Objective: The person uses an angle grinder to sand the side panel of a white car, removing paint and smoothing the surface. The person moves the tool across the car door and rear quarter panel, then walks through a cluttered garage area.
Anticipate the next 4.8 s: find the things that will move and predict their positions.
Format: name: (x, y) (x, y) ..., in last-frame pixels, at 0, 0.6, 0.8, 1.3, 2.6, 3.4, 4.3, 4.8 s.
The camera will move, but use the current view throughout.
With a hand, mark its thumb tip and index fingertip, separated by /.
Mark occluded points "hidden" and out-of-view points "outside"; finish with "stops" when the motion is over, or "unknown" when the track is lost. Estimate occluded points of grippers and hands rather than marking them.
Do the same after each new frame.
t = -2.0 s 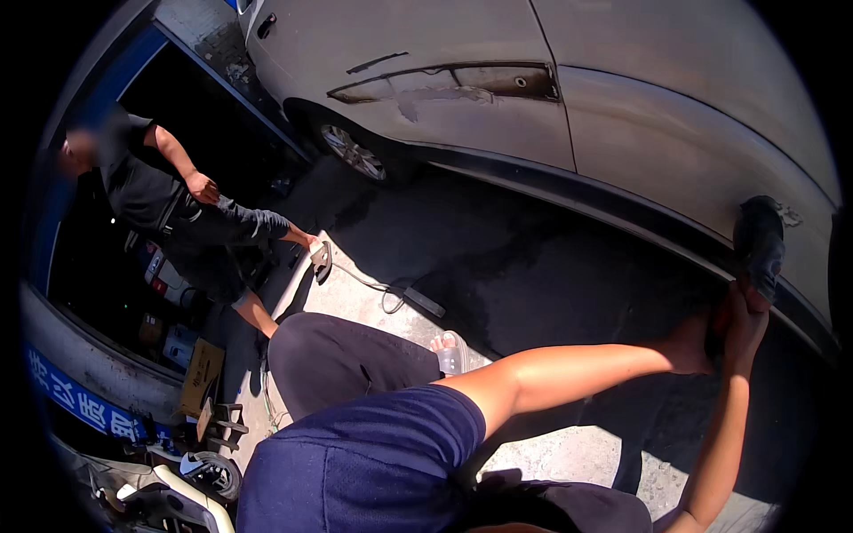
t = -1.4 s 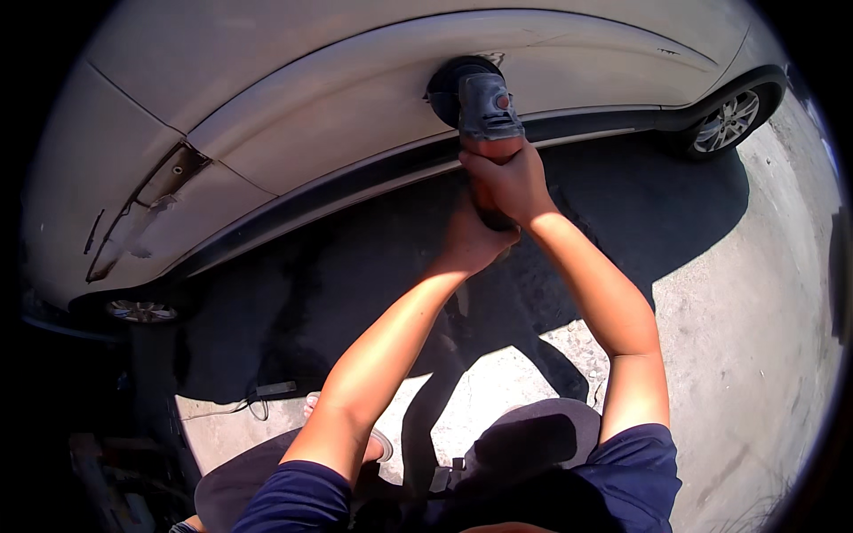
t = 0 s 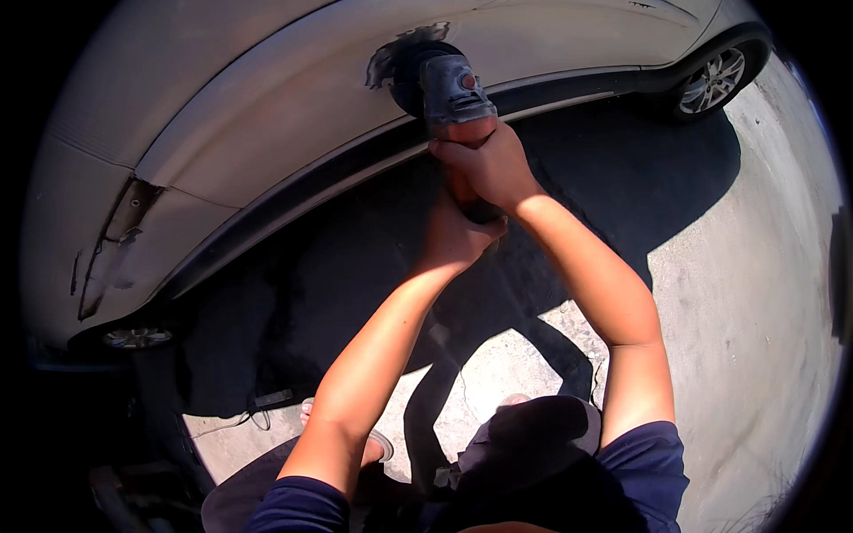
orange and silver angle grinder: (457, 115) (475, 98) (474, 96) (475, 106) (177, 284) (180, 354) (173, 341) (169, 336)
left hand: (504, 219)/(466, 167) (520, 204)/(483, 148) (517, 202)/(481, 148) (518, 208)/(485, 153) (250, 335)/(226, 307) (164, 362)/(142, 320) unknown
right hand: (433, 149)/(449, 131) (453, 131)/(465, 118) (452, 128)/(462, 113) (454, 137)/(461, 125) (167, 357)/(159, 315) (178, 365)/(182, 348) (167, 356)/(169, 329) (165, 355)/(166, 326)

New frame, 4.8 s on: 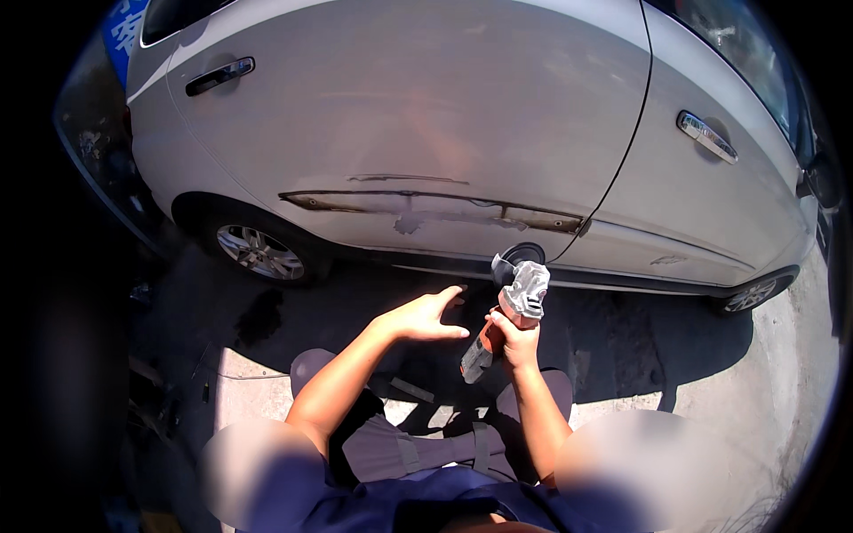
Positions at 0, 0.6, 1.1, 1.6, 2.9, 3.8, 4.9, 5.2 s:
orange and silver angle grinder: (517, 306) (474, 313) (482, 156) (474, 149) (448, 143) (450, 143) (481, 144) (489, 148)
left hand: (468, 330)/(463, 285) (466, 372)/(459, 335) (499, 228)/(487, 201) (494, 226)/(481, 199) (490, 221)/(475, 193) (493, 222)/(473, 195) (508, 238)/(485, 208) (510, 248)/(486, 216)
right hand: (496, 314)/(504, 298) (432, 309)/(459, 290) (437, 142)/(476, 134) (430, 130)/(470, 127) (410, 128)/(453, 123) (417, 127)/(452, 126) (444, 120)/(480, 129) (454, 121)/(490, 130)

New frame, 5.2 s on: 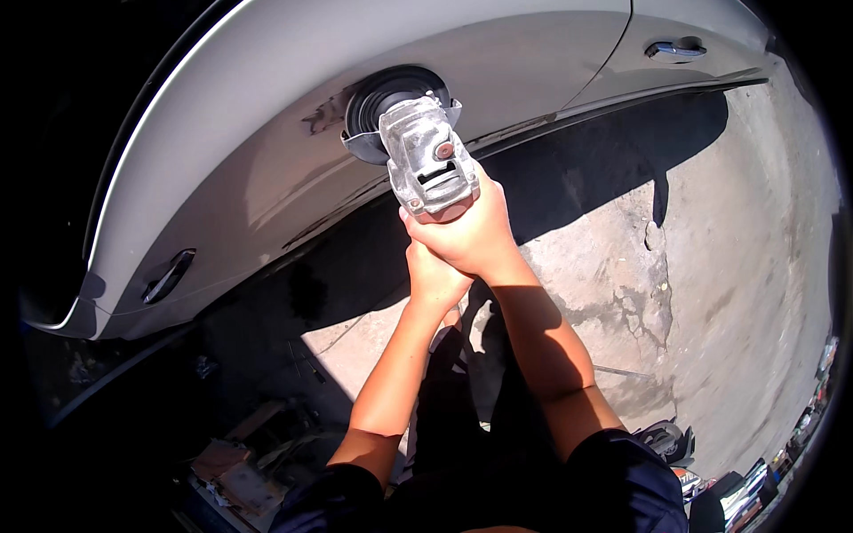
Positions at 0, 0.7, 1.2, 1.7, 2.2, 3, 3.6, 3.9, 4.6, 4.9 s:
orange and silver angle grinder: (428, 171) (435, 166) (443, 158) (399, 179) (399, 183) (347, 212) (421, 168) (420, 172) (426, 176) (412, 180)
left hand: (484, 245)/(451, 208) (491, 243)/(453, 203) (492, 242)/(445, 200) (464, 247)/(414, 210) (439, 257)/(390, 226) (435, 263)/(375, 232) (461, 247)/(410, 213) (470, 253)/(428, 214) (484, 251)/(445, 208) (461, 251)/(416, 222)
right hand: (404, 218)/(426, 174) (417, 209)/(434, 167) (419, 209)/(433, 166) (383, 229)/(396, 180) (363, 242)/(369, 196) (348, 254)/(354, 208) (386, 222)/(398, 179) (389, 224)/(404, 178) (401, 221)/(420, 172) (389, 233)/(397, 189)

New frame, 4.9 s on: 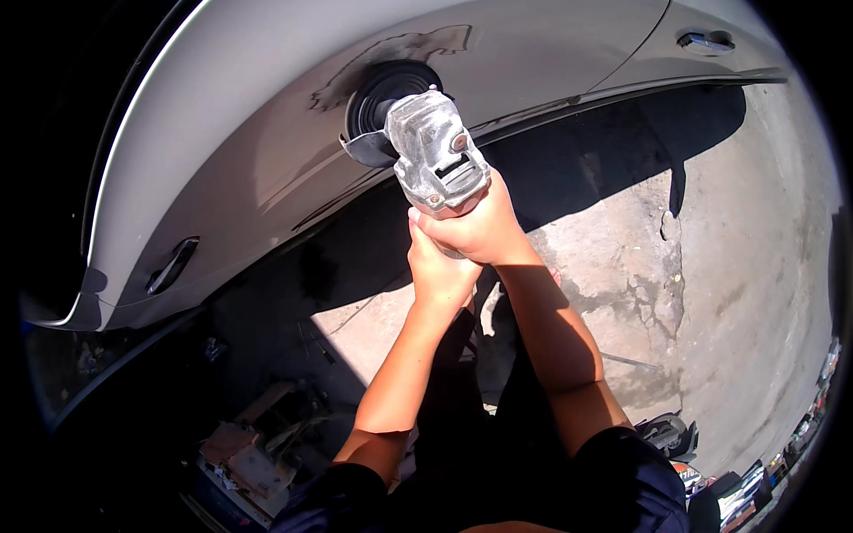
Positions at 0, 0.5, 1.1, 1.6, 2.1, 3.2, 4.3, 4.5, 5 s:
orange and silver angle grinder: (436, 163) (359, 195) (449, 144) (399, 173) (361, 197) (435, 179) (431, 166) (419, 189) (379, 194)
left hand: (485, 238)/(437, 206) (443, 257)/(384, 223) (466, 228)/(417, 200) (452, 244)/(391, 210) (437, 252)/(377, 224) (477, 245)/(432, 216) (471, 233)/(427, 207) (471, 248)/(425, 220) (433, 256)/(384, 223)
right hand: (413, 220)/(420, 172) (357, 248)/(361, 206) (422, 189)/(420, 160) (384, 224)/(380, 192) (354, 247)/(355, 207) (404, 222)/(409, 191) (401, 215)/(410, 175) (399, 229)/(404, 190) (361, 243)/(365, 211)

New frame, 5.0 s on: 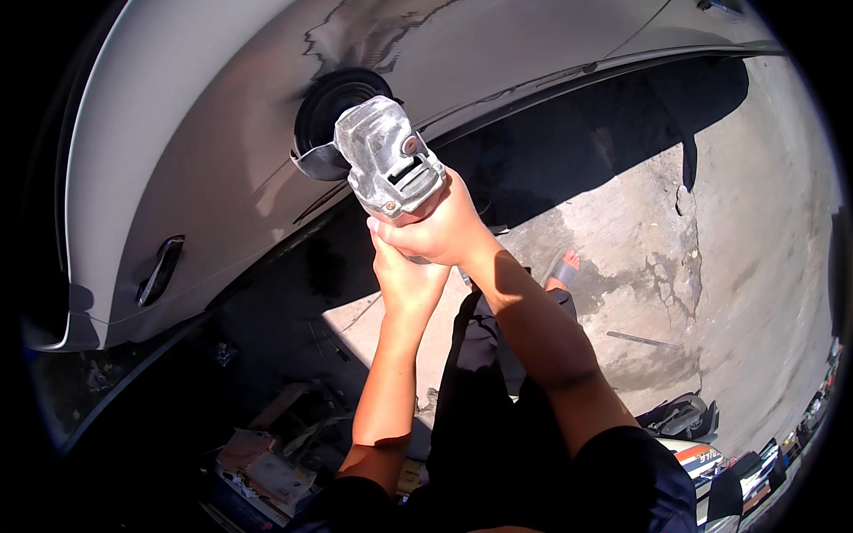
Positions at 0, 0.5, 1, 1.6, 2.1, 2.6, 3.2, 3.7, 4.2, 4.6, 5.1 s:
orange and silver angle grinder: (389, 169) (439, 130) (429, 155) (454, 120) (466, 107) (456, 135) (454, 123) (455, 128) (438, 157) (438, 162) (452, 144)
left hand: (455, 238)/(395, 204) (480, 222)/(416, 181) (488, 232)/(425, 202) (491, 216)/(423, 177) (502, 208)/(428, 162) (499, 221)/(439, 195) (489, 211)/(427, 186) (487, 209)/(428, 187) (474, 225)/(421, 210) (480, 232)/(427, 216) (488, 222)/(431, 201)
right hand: (372, 226)/(375, 189) (411, 180)/(410, 158) (410, 194)/(409, 168) (429, 170)/(425, 140) (438, 165)/(431, 121) (432, 179)/(427, 138) (430, 177)/(423, 127) (436, 177)/(431, 131) (419, 196)/(412, 156) (417, 199)/(411, 163) (427, 189)/(420, 146)

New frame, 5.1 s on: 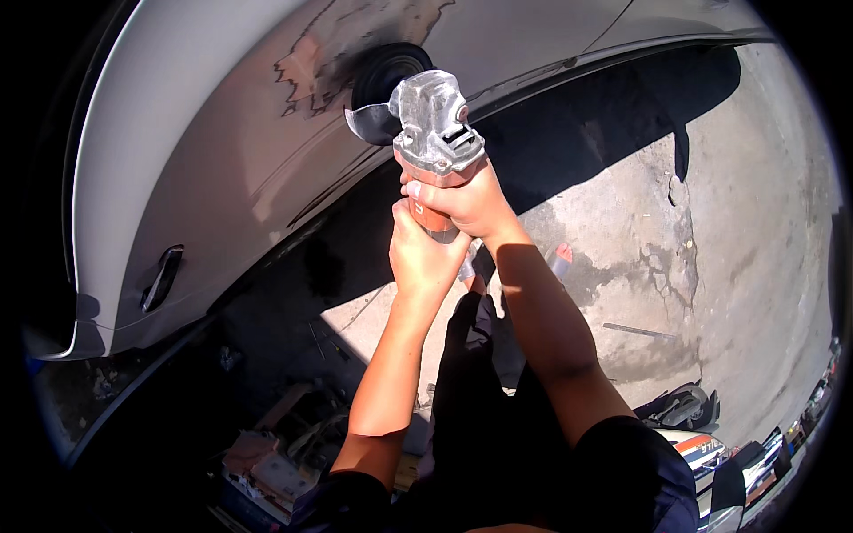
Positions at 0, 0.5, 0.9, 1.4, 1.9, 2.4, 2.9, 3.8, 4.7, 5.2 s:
orange and silver angle grinder: (433, 147) (405, 164) (405, 168) (566, 229) (567, 295) (530, 203) (535, 196) (547, 203) (533, 193) (527, 198)
left hand: (472, 221)/(416, 201) (448, 228)/(392, 203) (451, 233)/(393, 204) (550, 272)/(530, 245) (546, 329)/(529, 310) (521, 246)/(502, 219) (526, 241)/(513, 211) (537, 248)/(528, 219) (529, 237)/(516, 209) (528, 236)/(514, 212)
right hand: (409, 191)/(402, 150) (386, 205)/(383, 178) (390, 205)/(390, 179) (549, 245)/(550, 220) (550, 323)/(545, 290) (509, 227)/(511, 201) (513, 216)/(520, 198) (528, 230)/(536, 207) (513, 221)/(518, 201) (510, 222)/(514, 206)

